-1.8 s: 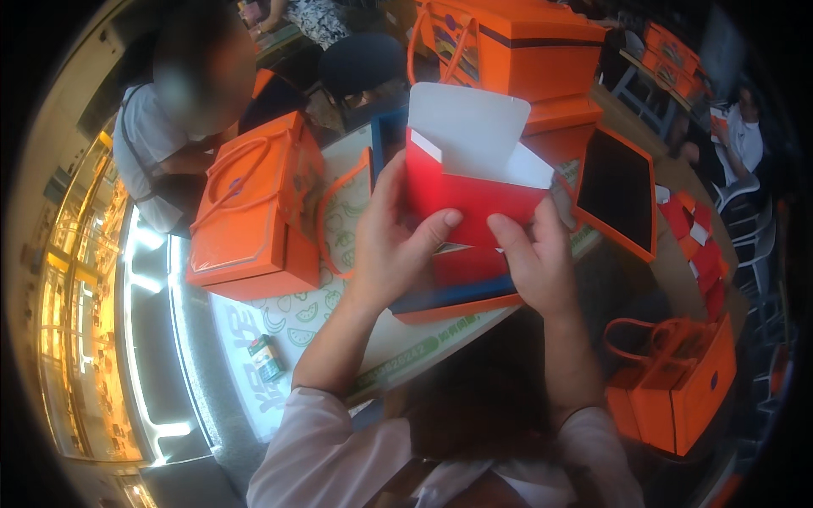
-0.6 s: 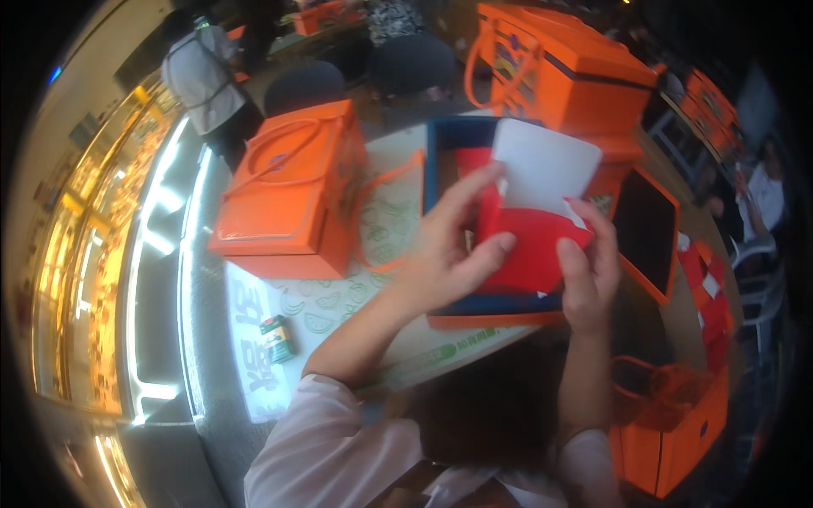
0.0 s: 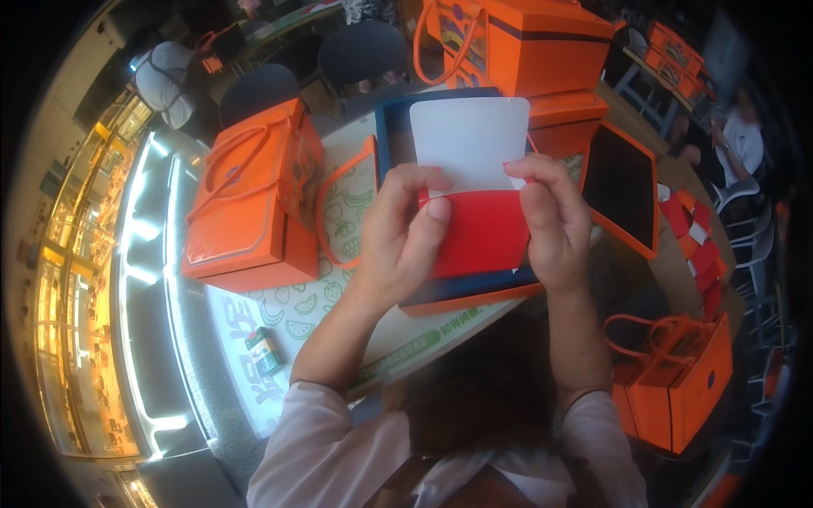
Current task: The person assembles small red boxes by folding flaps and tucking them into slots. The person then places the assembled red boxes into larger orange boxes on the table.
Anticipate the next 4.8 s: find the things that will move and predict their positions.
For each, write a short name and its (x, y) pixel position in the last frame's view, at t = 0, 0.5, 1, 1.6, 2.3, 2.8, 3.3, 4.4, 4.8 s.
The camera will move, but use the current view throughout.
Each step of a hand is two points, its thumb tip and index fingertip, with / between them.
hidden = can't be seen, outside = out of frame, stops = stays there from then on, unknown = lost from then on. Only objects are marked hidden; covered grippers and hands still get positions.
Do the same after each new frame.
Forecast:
small red box with white interior: (474, 213) (464, 223) (465, 231) (460, 238) (453, 226) (444, 239) (472, 193) stops
left hand: (443, 204)/(441, 185) (434, 205)/(418, 206) (431, 213)/(407, 197) (414, 154)/(422, 129) (404, 159)/(421, 144) (402, 159)/(410, 150) (445, 194)/(435, 128) (459, 212)/(436, 127) (469, 219)/(429, 115)
right hand: (525, 191)/(516, 177) (500, 196)/(512, 202) (545, 159)/(538, 126) (494, 151)/(492, 126) (485, 135)/(481, 122) (458, 151)/(457, 151) (525, 119)/(505, 108) (526, 199)/(510, 169) (533, 191)/(516, 165)

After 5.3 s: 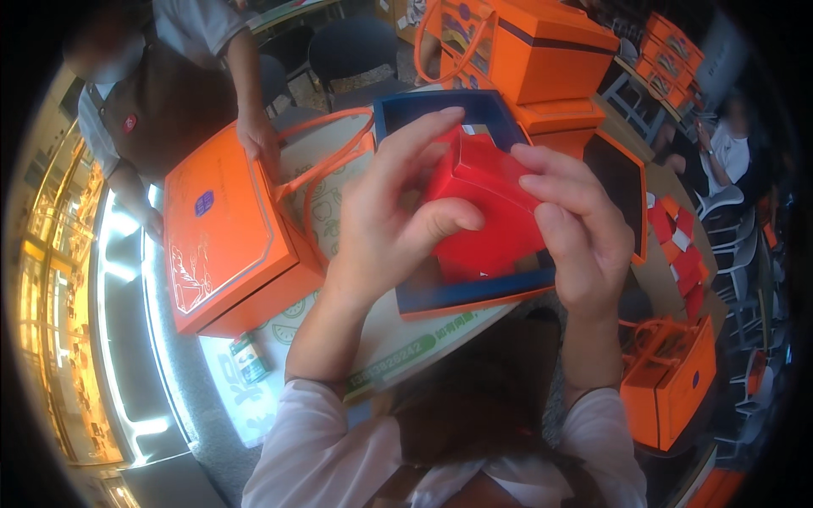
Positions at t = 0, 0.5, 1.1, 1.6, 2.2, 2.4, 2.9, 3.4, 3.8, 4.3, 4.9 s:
small red box with white interior: (489, 203) (490, 206) (493, 199) (489, 191) (485, 193) (486, 192) (489, 193) (482, 189) stops
left hand: (486, 233)/(447, 116) (481, 219)/(444, 110) (478, 211)/(432, 95) (470, 204)/(424, 91) (473, 220)/(437, 103) (474, 222)/(432, 101) (476, 227)/(447, 110) (476, 245)/(438, 103) (476, 237)/(443, 112) (473, 247)/(427, 98) (472, 245)/(431, 101)
right hand: (547, 209)/(531, 183) (528, 214)/(522, 162) (563, 200)/(571, 169) (570, 195)/(568, 157) (571, 204)/(560, 171) (570, 207)/(556, 172) (563, 212)/(557, 175) (550, 197)/(547, 172) (550, 195)/(544, 172) (553, 192)/(547, 169) (553, 190)/(541, 175)

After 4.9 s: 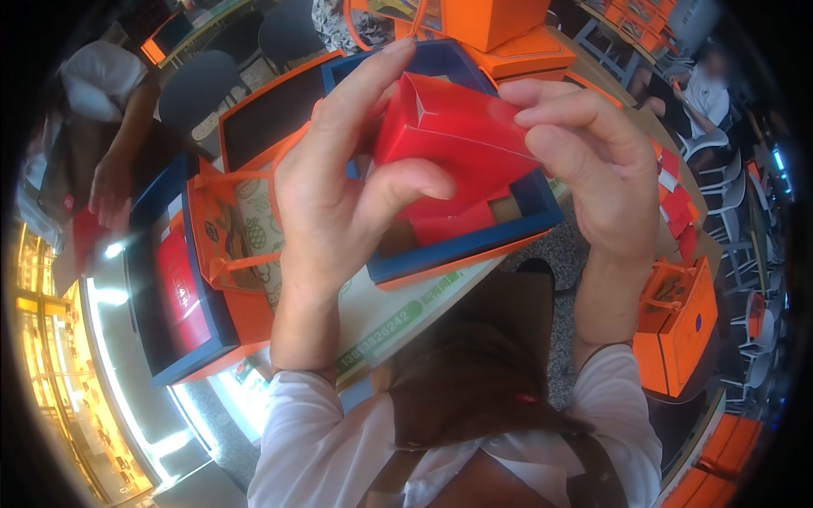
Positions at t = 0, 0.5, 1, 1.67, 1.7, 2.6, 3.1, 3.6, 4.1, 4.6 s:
small red box with white interior: (455, 142) (452, 143) (438, 140) (440, 143) (438, 143) (433, 150) (690, 209) (628, 151) hidden hidden
left hand: (457, 214)/(386, 49) (463, 187)/(412, 64) (395, 135)/(371, 66) (403, 132)/(385, 71) (401, 131)/(384, 72) (288, 125)/(311, 73) (356, 122)/(337, 75) (336, 134)/(315, 126) (413, 138)/(378, 131) (434, 158)/(410, 139)
right hand: (546, 139)/(529, 123) (528, 144)/(519, 129) (553, 131)/(541, 110) (547, 143)/(527, 124) (544, 143)/(524, 121) (485, 230)/(503, 132) (685, 224)/(684, 223) (628, 163)/(627, 167) (629, 185)/(619, 184) (665, 183)/(659, 175)

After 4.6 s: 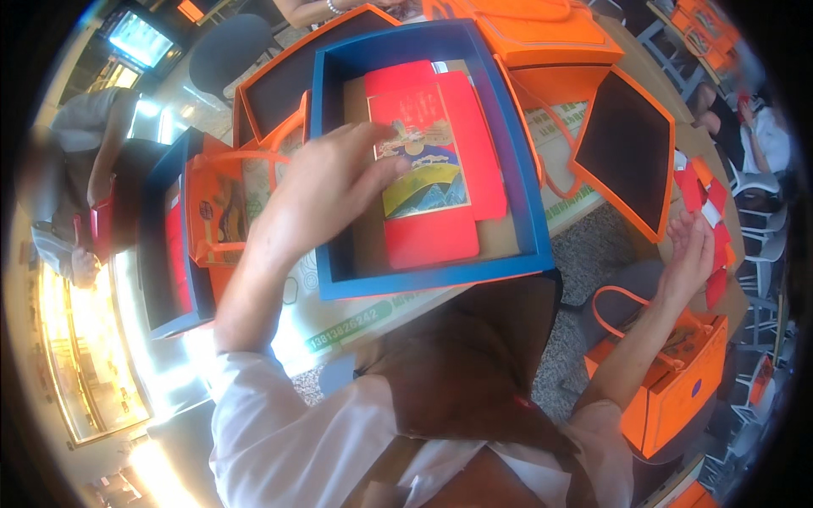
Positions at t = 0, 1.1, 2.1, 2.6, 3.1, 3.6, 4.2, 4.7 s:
flat red carton with colorful illustration: (426, 163) (428, 138) (371, 75) (355, 110) (314, 104) (364, 103) (354, 119) (347, 119)
left hand: (402, 161)/(384, 136) (396, 93)/(381, 71) (329, 86)/(332, 57) (308, 171)/(355, 53) (286, 203)/(340, 59) (322, 96)/(337, 84) (325, 102)/(346, 86) (321, 110)/(345, 90)
right hand: (697, 223)/(693, 212) (406, 131)/(441, 99) (481, 92)/(491, 72) (408, 235)/(412, 89) (369, 243)/(375, 95) (478, 218)/(440, 134) (396, 200)/(378, 147) (420, 183)/(403, 146)

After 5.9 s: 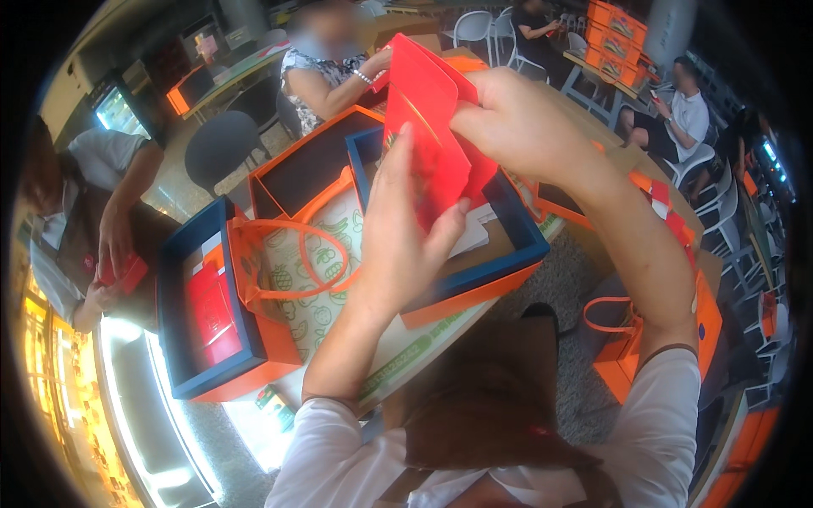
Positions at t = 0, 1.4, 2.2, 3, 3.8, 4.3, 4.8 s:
flat red carton with colorful illustration: (432, 133) (518, 147) hidden (447, 163) stops
small red box with white interior: hidden (375, 130) (426, 155) (457, 196) (612, 327) (592, 332) (570, 345)
left hand: (447, 199)/(402, 126) (301, 148)/(300, 131) (371, 187)/(362, 141) (435, 212)/(433, 175) (506, 460)/(561, 256) (549, 420)/(552, 291) (544, 415)/(568, 349)
right hand: (460, 112)/(457, 117) (535, 142)/(542, 131) (492, 188)/(507, 126) (507, 179)/(508, 143) (581, 382)/(606, 336) (591, 411)/(616, 380) (592, 397)/(609, 369)

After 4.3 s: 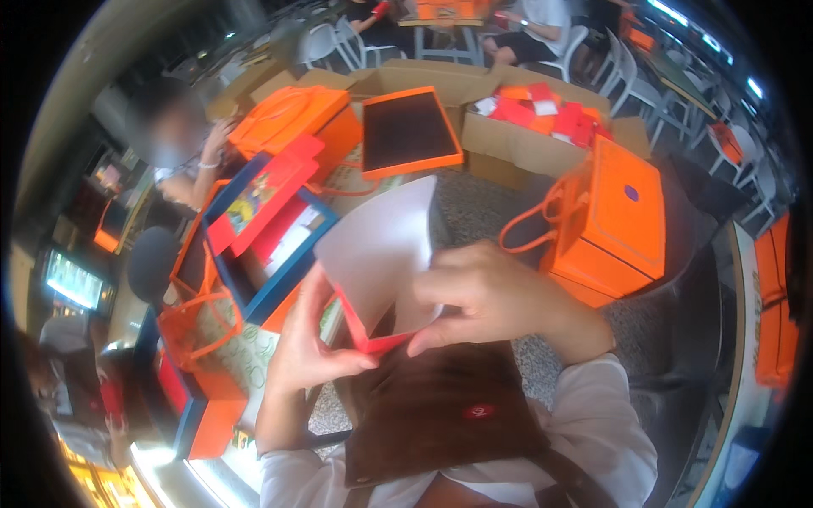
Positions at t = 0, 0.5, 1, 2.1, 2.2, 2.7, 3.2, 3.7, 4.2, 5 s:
small red box with white interior: (379, 273) (389, 292) (357, 265) (389, 225) (378, 225) (377, 227) (374, 228) (382, 247) (384, 286) (381, 285)
left hand: (380, 374)/(340, 255) (400, 370)/(408, 296) (366, 284)/(355, 243) (375, 265)/(374, 256) (374, 265)/(373, 258) (368, 264)/(362, 260) (364, 266)/(322, 230) (375, 275)/(319, 222) (357, 282)/(362, 265) (352, 272)/(344, 258)
right hand: (421, 352)/(440, 308) (434, 335)/(445, 298) (392, 304)/(395, 220) (418, 216)/(420, 210) (414, 218)/(413, 206) (405, 244)/(404, 225) (410, 260)/(414, 221) (424, 245)/(425, 192) (409, 271)/(403, 252) (418, 252)/(413, 254)

